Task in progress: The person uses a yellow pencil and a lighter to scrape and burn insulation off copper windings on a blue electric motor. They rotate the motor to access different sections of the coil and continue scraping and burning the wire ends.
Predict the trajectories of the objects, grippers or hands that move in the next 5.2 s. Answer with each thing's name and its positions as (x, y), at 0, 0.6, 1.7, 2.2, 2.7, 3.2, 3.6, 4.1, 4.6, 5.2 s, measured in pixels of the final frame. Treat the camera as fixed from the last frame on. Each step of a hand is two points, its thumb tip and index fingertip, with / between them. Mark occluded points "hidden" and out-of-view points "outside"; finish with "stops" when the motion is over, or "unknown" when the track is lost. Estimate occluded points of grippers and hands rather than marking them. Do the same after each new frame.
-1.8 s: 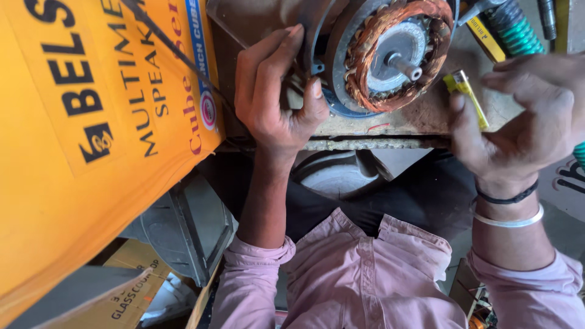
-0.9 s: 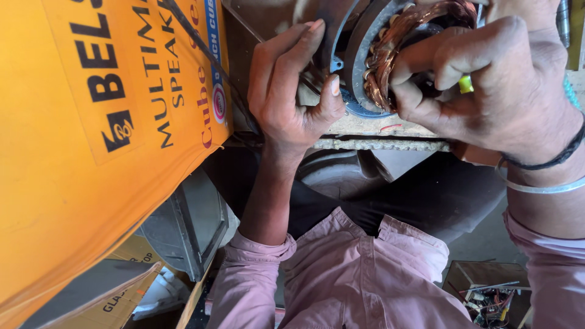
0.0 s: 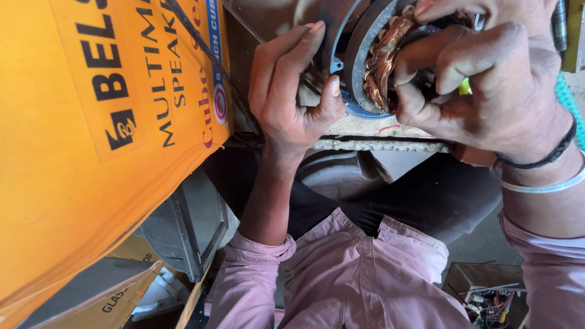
blue electric motor with copper windings: (391, 51) (388, 49) (392, 51) (391, 51) (393, 50) (391, 49) (392, 53) (396, 46) stops
right hand: (398, 82)/(450, 66) (397, 82)/(452, 66) (396, 90)/(469, 85) (406, 80)/(454, 58) (419, 97)/(424, 72) (409, 90)/(413, 69) (413, 96)/(419, 76) (395, 104)/(416, 75) (400, 134)/(424, 106) (404, 179)/(415, 171)

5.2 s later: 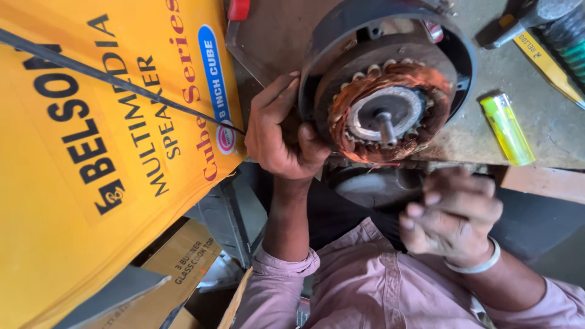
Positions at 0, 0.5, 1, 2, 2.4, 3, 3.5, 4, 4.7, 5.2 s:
blue electric motor with copper windings: (386, 84) (354, 72) (360, 70) (375, 87) stops
round stator with dark copper coils: hidden hidden hidden hidden hidden outside outside (391, 308) outside outside
left hand: (308, 120)/(291, 83) (297, 120)/(271, 114) (370, 127)/(272, 67) (358, 145)/(281, 76) (339, 184)/(295, 121) (330, 240)/(317, 223) (350, 271)/(358, 232) outside/(407, 279) outside/(304, 292) outside
right hand: (400, 214)/(409, 207) (395, 213)/(393, 202) (407, 188)/(410, 180) (403, 195)/(403, 187) (510, 222)/(512, 219) outside outside outside outside outside

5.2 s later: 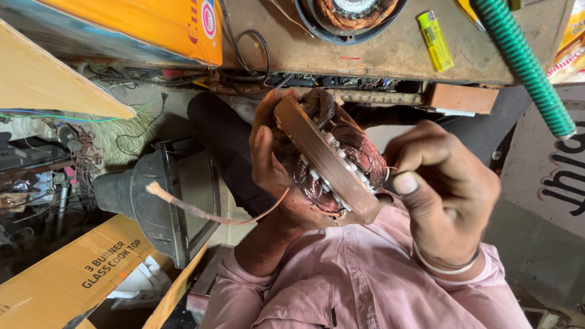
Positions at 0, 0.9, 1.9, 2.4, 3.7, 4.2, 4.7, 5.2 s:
round stator with dark copper coils: (331, 155) (282, 140) (336, 159) (342, 156) hidden hidden hidden hidden
thin copper wire piece: (390, 171) (372, 176) (408, 162) (402, 167) (505, 97) (439, 121) (388, 140) (407, 159)
left hand: (365, 181)/(269, 132) (344, 192)/(342, 184) (371, 175)/(307, 156) (377, 187)/(332, 153) (435, 7)/outside (412, 157)/(414, 133) (371, 131)/(383, 125) (395, 159)/(406, 154)
right hand: (394, 175)/(401, 172) (467, 178)/(453, 194) (434, 161)/(427, 161) (461, 155)/(442, 161) (572, 120)/(543, 119) (498, 137)/(467, 142) (401, 141)/(401, 136) (421, 158)/(416, 152)

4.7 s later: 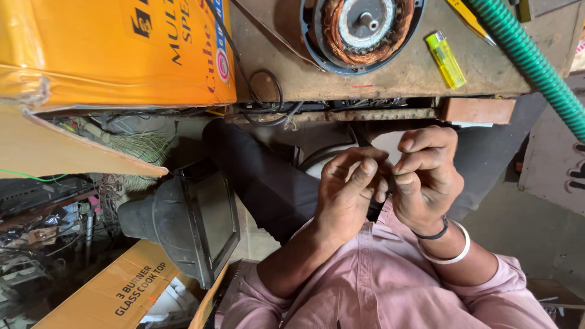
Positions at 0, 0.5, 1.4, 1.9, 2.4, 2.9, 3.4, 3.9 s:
yellow lighter: (445, 59) (445, 59) (445, 59) (445, 59) (421, 64) (434, 130) (410, 154) (409, 154)
thin copper wire piece: (386, 172) (407, 188) (450, 267) (405, 219) (354, 161) (371, 171) (395, 181) (392, 182)
left hand: (369, 164)/(380, 155) (395, 189)/(407, 182) (439, 266)/(435, 263) (394, 228)/(390, 229) (347, 164)/(340, 161) (367, 171)/(357, 167) (389, 186)/(379, 180) (386, 187)/(376, 184)
right hand: (398, 175)/(399, 166) (420, 188)/(416, 178) (456, 269)/(468, 244) (422, 207)/(429, 200) (415, 69)/(433, 45) (469, 119)/(421, 134) (435, 153)/(397, 158) (434, 152)/(397, 155)

